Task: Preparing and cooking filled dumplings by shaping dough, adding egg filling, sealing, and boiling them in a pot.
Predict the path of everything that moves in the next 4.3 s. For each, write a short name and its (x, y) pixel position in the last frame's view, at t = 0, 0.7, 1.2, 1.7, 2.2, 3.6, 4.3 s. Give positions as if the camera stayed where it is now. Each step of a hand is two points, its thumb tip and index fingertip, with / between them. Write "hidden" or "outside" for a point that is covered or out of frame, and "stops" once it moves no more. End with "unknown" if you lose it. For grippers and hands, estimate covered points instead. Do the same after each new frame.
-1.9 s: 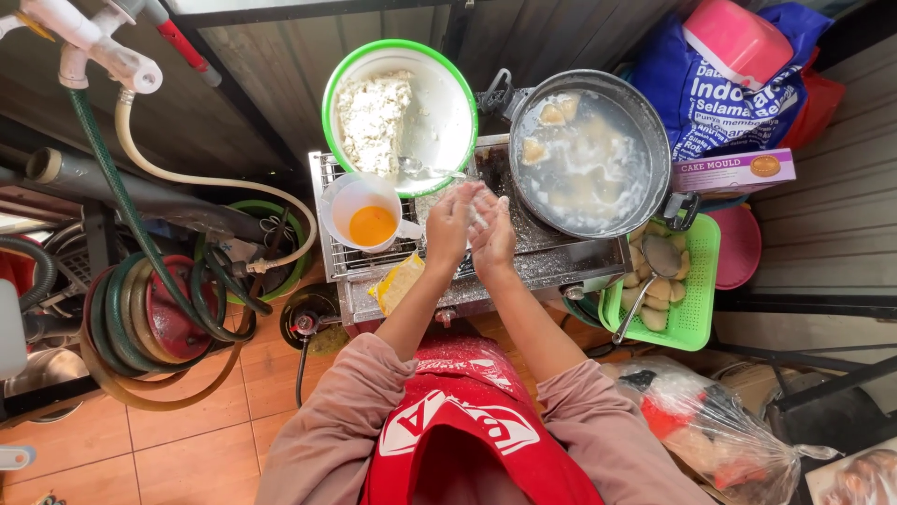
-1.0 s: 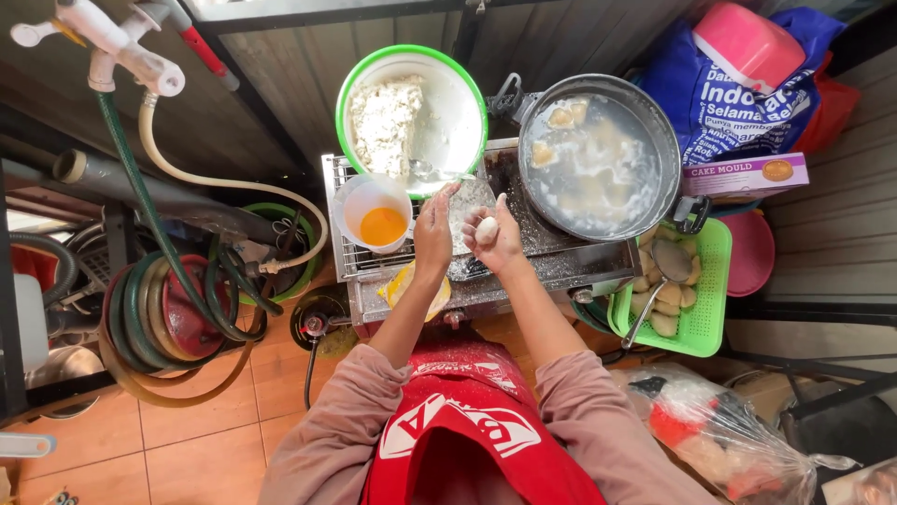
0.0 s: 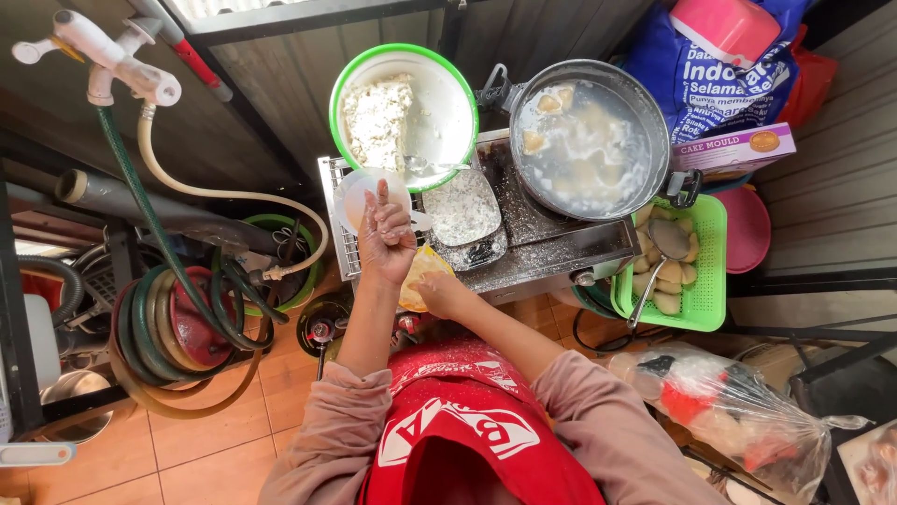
small white dough dumpling: (391, 227) (393, 224) (414, 213) (478, 208) (484, 200) (435, 219) (435, 214)
left hand: (364, 197)/(382, 180) (374, 198)/(393, 180) (398, 196)/(409, 178) (484, 184)/(468, 166) (466, 184)/(456, 167) (446, 189)/(460, 179) (437, 189)/(449, 163)
right hand: (420, 292)/(412, 287) (404, 272)/(403, 270) (419, 274)/(424, 261) (487, 186)/(474, 198) (500, 158)/(482, 187) (430, 202)/(422, 174) (437, 259)/(441, 262)

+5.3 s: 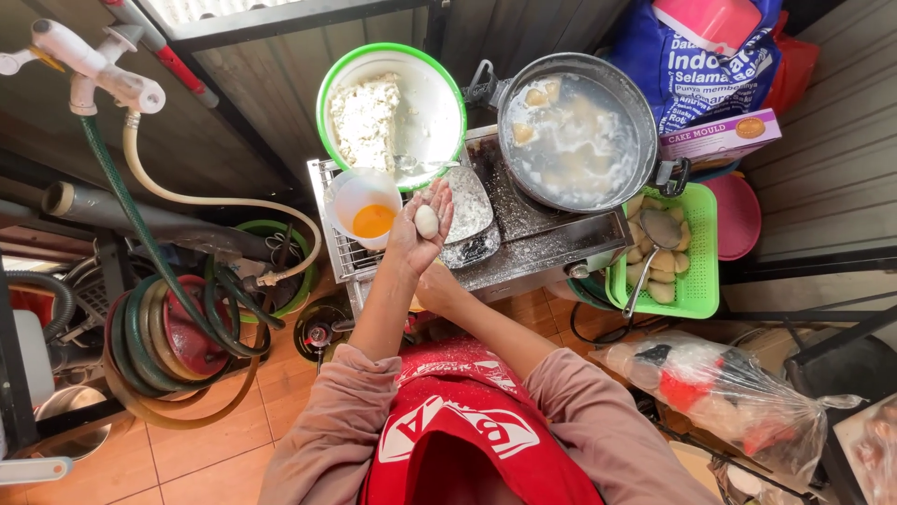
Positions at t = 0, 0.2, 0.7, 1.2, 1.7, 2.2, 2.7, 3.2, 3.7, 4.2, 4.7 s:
small white dough dumpling: (426, 220) (417, 212) (438, 207) (447, 198) (443, 201) (445, 194) (445, 194) (442, 201) (441, 200) (446, 195) (442, 205)
left hand: (418, 193)/(436, 181) (406, 186)/(428, 172) (423, 186)/(440, 176) (434, 181)/(447, 176) (439, 183)/(451, 181) (433, 175)/(447, 178) (428, 173)/(444, 178) (436, 186)/(442, 196) (443, 174)/(452, 179) (433, 180)/(449, 178) (435, 184)/(452, 178)
right hand: (404, 291)/(415, 286) (418, 276)/(423, 267) (455, 210)/(445, 186) (456, 204)/(443, 187) (451, 204)/(440, 194) (450, 198)/(441, 187) (454, 189)/(438, 180) (453, 206)/(435, 190) (454, 204)/(436, 195) (454, 197)/(435, 181) (453, 211)/(435, 198)

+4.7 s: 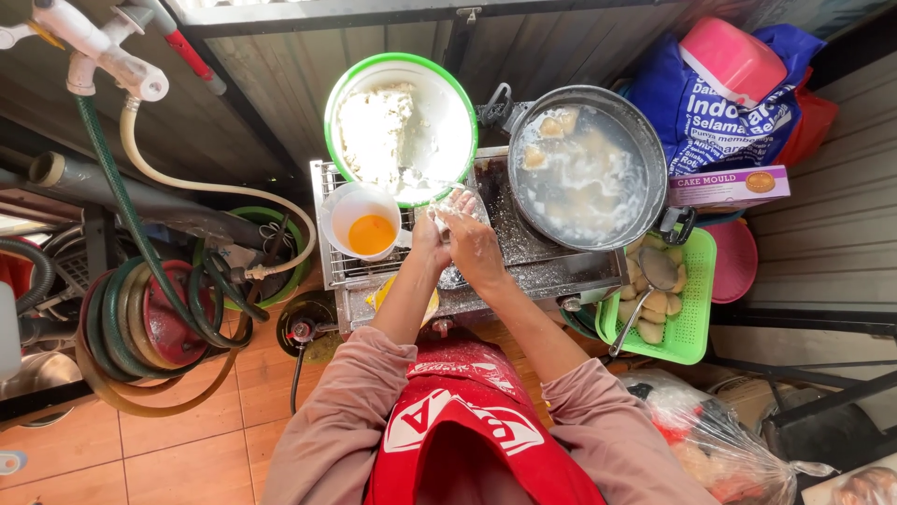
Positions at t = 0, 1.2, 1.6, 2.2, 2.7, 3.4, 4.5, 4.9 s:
left hand: (438, 201)/(455, 197) (448, 200)/(460, 191) (442, 193)/(461, 187) (445, 191)/(465, 190) (442, 195)/(469, 184) (446, 199)/(461, 196) stops
right hand: (452, 232)/(436, 217) (453, 233)/(438, 220) (460, 222)/(442, 204) (455, 230)/(438, 217) (465, 217)/(448, 200) (459, 228)/(443, 210) (462, 219)/(447, 202) (457, 235)/(445, 221)

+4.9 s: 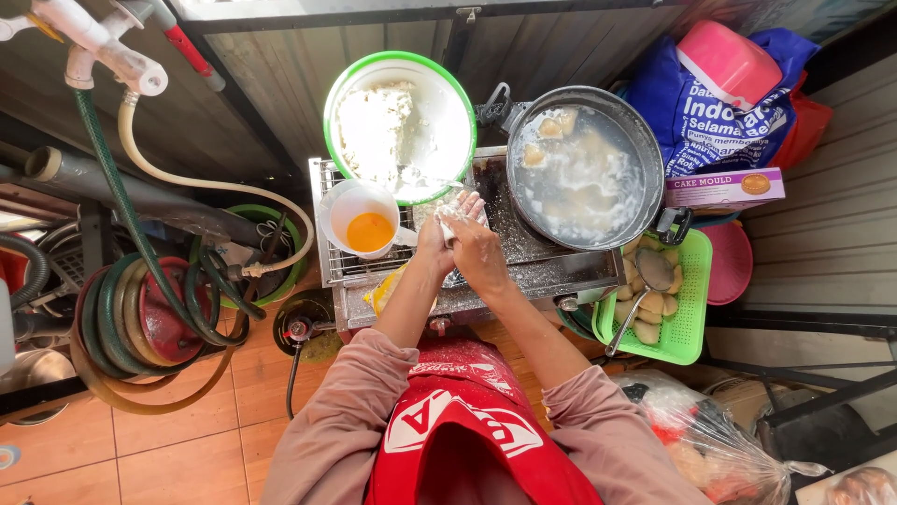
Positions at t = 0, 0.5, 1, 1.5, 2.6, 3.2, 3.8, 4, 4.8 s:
small white dough dumpling: (448, 229) (452, 229) (457, 229) (452, 232) (475, 219) (412, 220) (293, 246) (281, 243) (362, 239)
translucent plastic measuring jug: (360, 219) (360, 219) (360, 219) (360, 219) (360, 219) (360, 219) (364, 229) (386, 217) (380, 227)
left hand: (439, 200)/(459, 198) (451, 198)/(468, 194) (442, 205)/(463, 199) (444, 206)/(465, 203) (474, 242)/(464, 204) (445, 223)/(431, 213) (327, 233)/(313, 233) (316, 229)/(302, 232) (391, 240)/(376, 230)
right hand: (454, 234)/(442, 220) (464, 233)/(447, 214) (460, 232)/(445, 212) (461, 239)/(444, 215) (479, 224)/(467, 211) (448, 185)/(446, 181) (402, 232)/(406, 217) (444, 205)/(433, 183) (429, 184)/(426, 167)

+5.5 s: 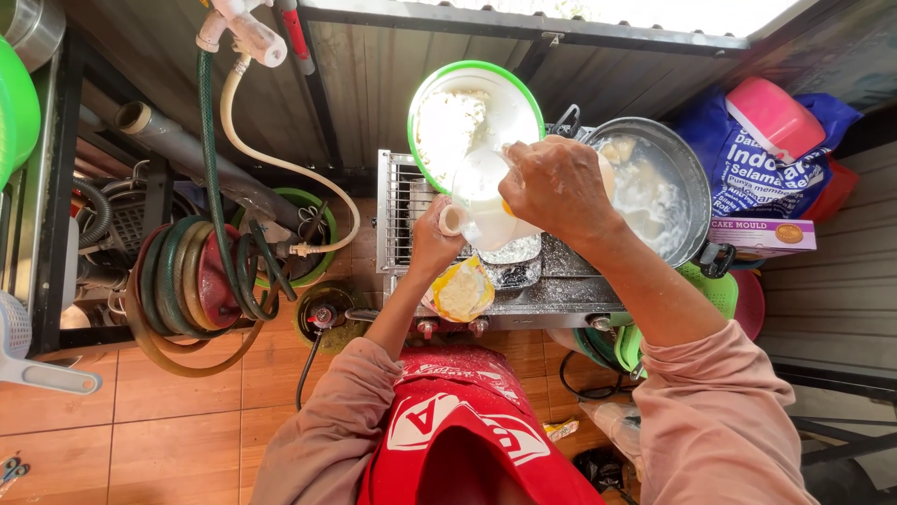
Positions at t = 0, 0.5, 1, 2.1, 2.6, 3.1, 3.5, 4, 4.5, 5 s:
small white dough dumpling: (451, 220) (456, 220) (457, 219) (447, 217) (442, 211) (439, 208) (407, 205) (402, 204) (443, 211) (462, 210)
translucent plastic measuring jug: (502, 194) (504, 193) (506, 191) (502, 196) (512, 191) (517, 185) (485, 193) (439, 212) (439, 200) (431, 205)
left hand: (478, 223)/(465, 207) (481, 224)/(469, 203) (481, 223)/(469, 207) (476, 220)/(461, 209) (466, 213)/(451, 203) (466, 210)/(449, 201) (441, 205)/(420, 199) (435, 204)/(415, 196) (476, 218)/(459, 206) (493, 219)/(469, 185)
right hand: (515, 169)/(515, 164) (510, 169)/(512, 162) (507, 171)/(509, 161) (526, 166)/(525, 159) (550, 163)/(541, 146) (555, 163)/(543, 150) (523, 186)/(513, 177) (467, 217)/(468, 207) (466, 214)/(474, 196) (472, 233)/(476, 184)

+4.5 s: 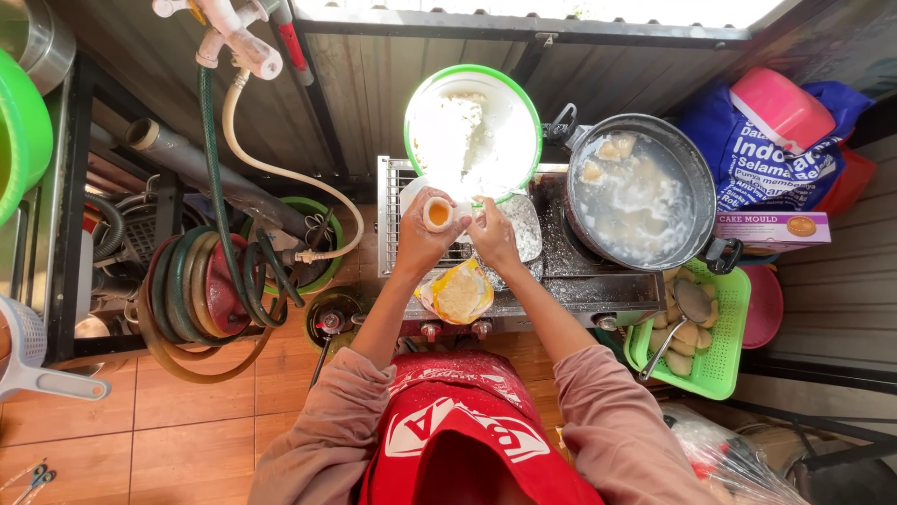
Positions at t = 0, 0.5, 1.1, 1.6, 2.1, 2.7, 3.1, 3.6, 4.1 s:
small white dough dumpling: (437, 213) (455, 212) (456, 217) (453, 219) (456, 218) (458, 224) (460, 226) (467, 229) (510, 232)
left hand: (470, 219)/(452, 208) (487, 220)/(462, 187) (491, 228)/(463, 181) (486, 231)/(460, 183) (492, 232)/(450, 177) (496, 236)/(452, 178) (499, 236)/(456, 178) (505, 240)/(464, 176) (526, 240)/(505, 172)
right hand: (463, 216)/(471, 199) (465, 234)/(468, 185) (463, 227)/(465, 206) (463, 224)/(465, 211) (440, 230)/(445, 212) (449, 231)/(455, 212) (453, 233)/(461, 210) (454, 236)/(463, 214) (511, 234)/(517, 219)

